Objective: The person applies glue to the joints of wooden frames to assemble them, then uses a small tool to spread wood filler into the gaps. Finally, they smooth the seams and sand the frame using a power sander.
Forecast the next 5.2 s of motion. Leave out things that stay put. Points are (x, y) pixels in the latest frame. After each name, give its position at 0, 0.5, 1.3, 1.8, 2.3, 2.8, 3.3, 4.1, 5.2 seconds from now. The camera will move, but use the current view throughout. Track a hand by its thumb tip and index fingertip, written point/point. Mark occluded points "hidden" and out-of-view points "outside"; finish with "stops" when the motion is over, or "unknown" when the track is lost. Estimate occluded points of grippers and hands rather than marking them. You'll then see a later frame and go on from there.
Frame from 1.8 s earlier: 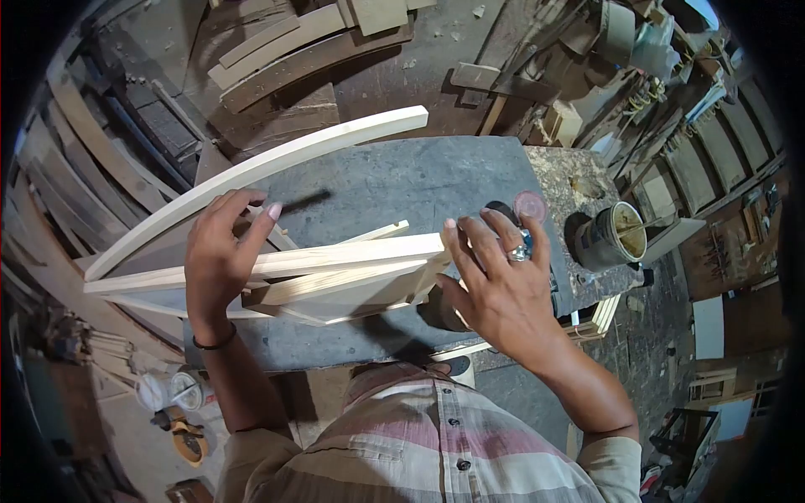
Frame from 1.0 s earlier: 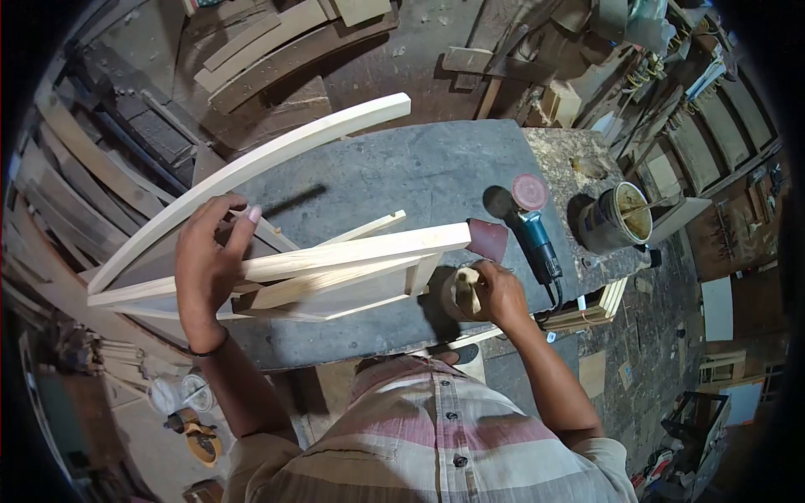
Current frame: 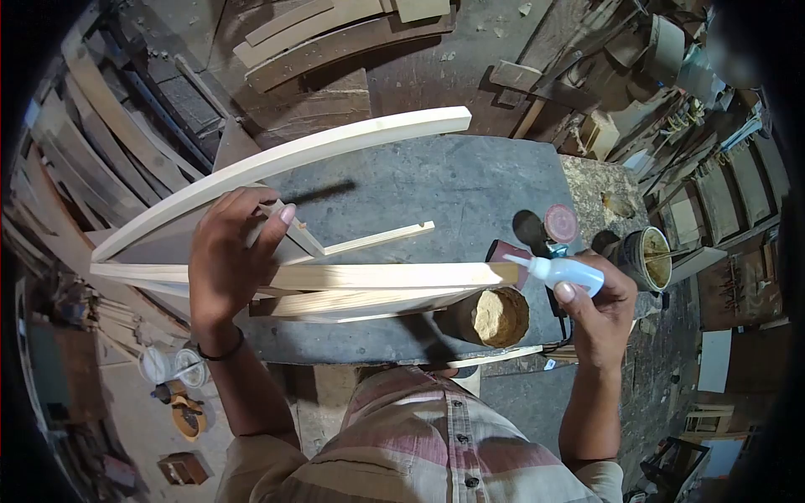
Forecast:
small white plastic glue bottle: (566, 273) (551, 279) (550, 281) (550, 280) (549, 280) (549, 280) (550, 280) (568, 309) (492, 301)
left hand: (288, 213)/(272, 202) (283, 211)/(270, 200) (289, 211)/(270, 198) (287, 213)/(269, 199) (287, 213)/(269, 201) (288, 214)/(269, 200) (277, 214)/(268, 199) (284, 217)/(265, 200) (149, 253)/(154, 257)
right hand: (555, 289)/(558, 270) (536, 286)/(542, 280) (535, 287)/(542, 280) unknown

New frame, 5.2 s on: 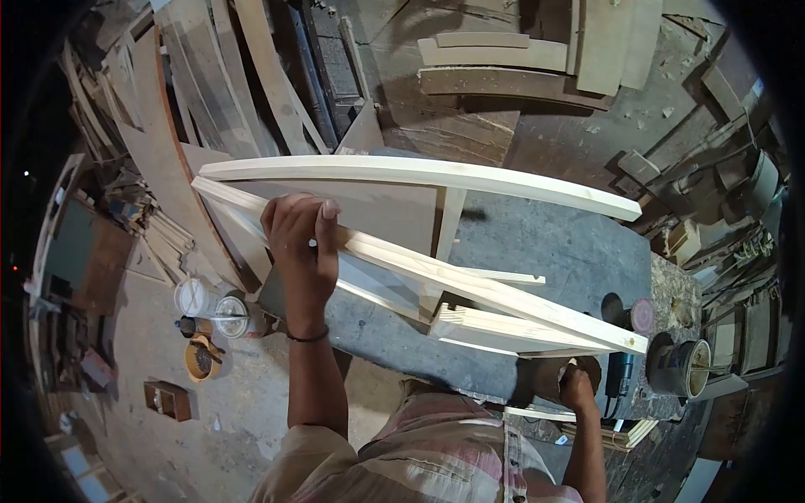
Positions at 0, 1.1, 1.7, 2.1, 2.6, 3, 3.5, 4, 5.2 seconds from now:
small white plastic glue bottle: (572, 365) hidden hidden hidden (557, 380) stops
teal power sander with pink disc: (621, 365) (621, 365) (621, 365) (621, 365) (637, 362) (626, 343) (630, 344) (632, 344) (646, 377)
left hand: (327, 206)/(328, 212) (322, 215)/(324, 216) (274, 224)/(275, 203) (402, 262)/(406, 251) (593, 383)/(588, 365) (613, 454)/(616, 449) (493, 419)/(484, 393) (484, 410)/(480, 377) (490, 407)/(479, 376)
right hand: (563, 378)/(564, 377) (577, 374)/(575, 360) (589, 381)/(583, 375) (599, 388)/(599, 386) (624, 407)/(630, 399) (619, 359)/(630, 349) (616, 357)/(631, 351) (614, 356)/(632, 349) (587, 382)/(584, 381)

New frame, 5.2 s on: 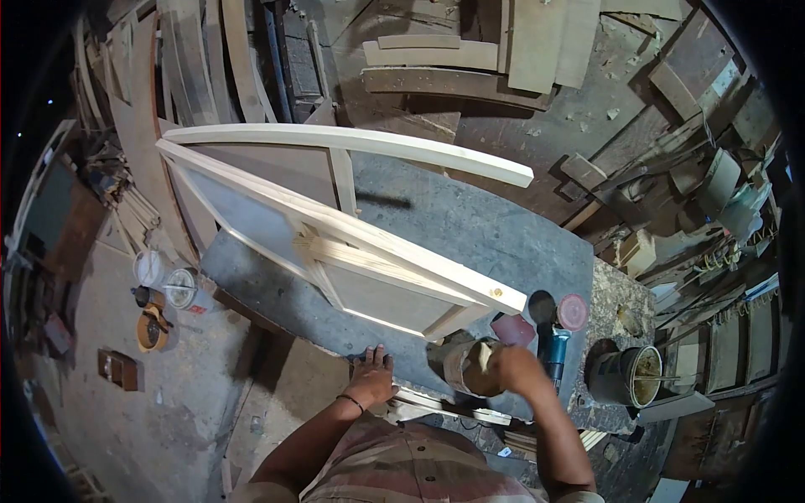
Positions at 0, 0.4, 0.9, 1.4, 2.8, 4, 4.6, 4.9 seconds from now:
teal power sander with pink disc: (558, 347) (558, 347) (558, 347) (558, 347) (559, 344) (605, 450) (572, 376) (567, 367)
round tub of pale wood filler: (474, 367) (474, 367) (474, 367) (474, 367) (474, 367) (519, 356) (510, 370) (488, 372)
right hand: (497, 370)/(495, 369) (529, 292)/(529, 280) (516, 298)/(509, 285) (516, 297)/(511, 287) (544, 357)/(556, 353) (592, 456)/(609, 439) (561, 388)/(569, 380) (552, 381)/(564, 375)

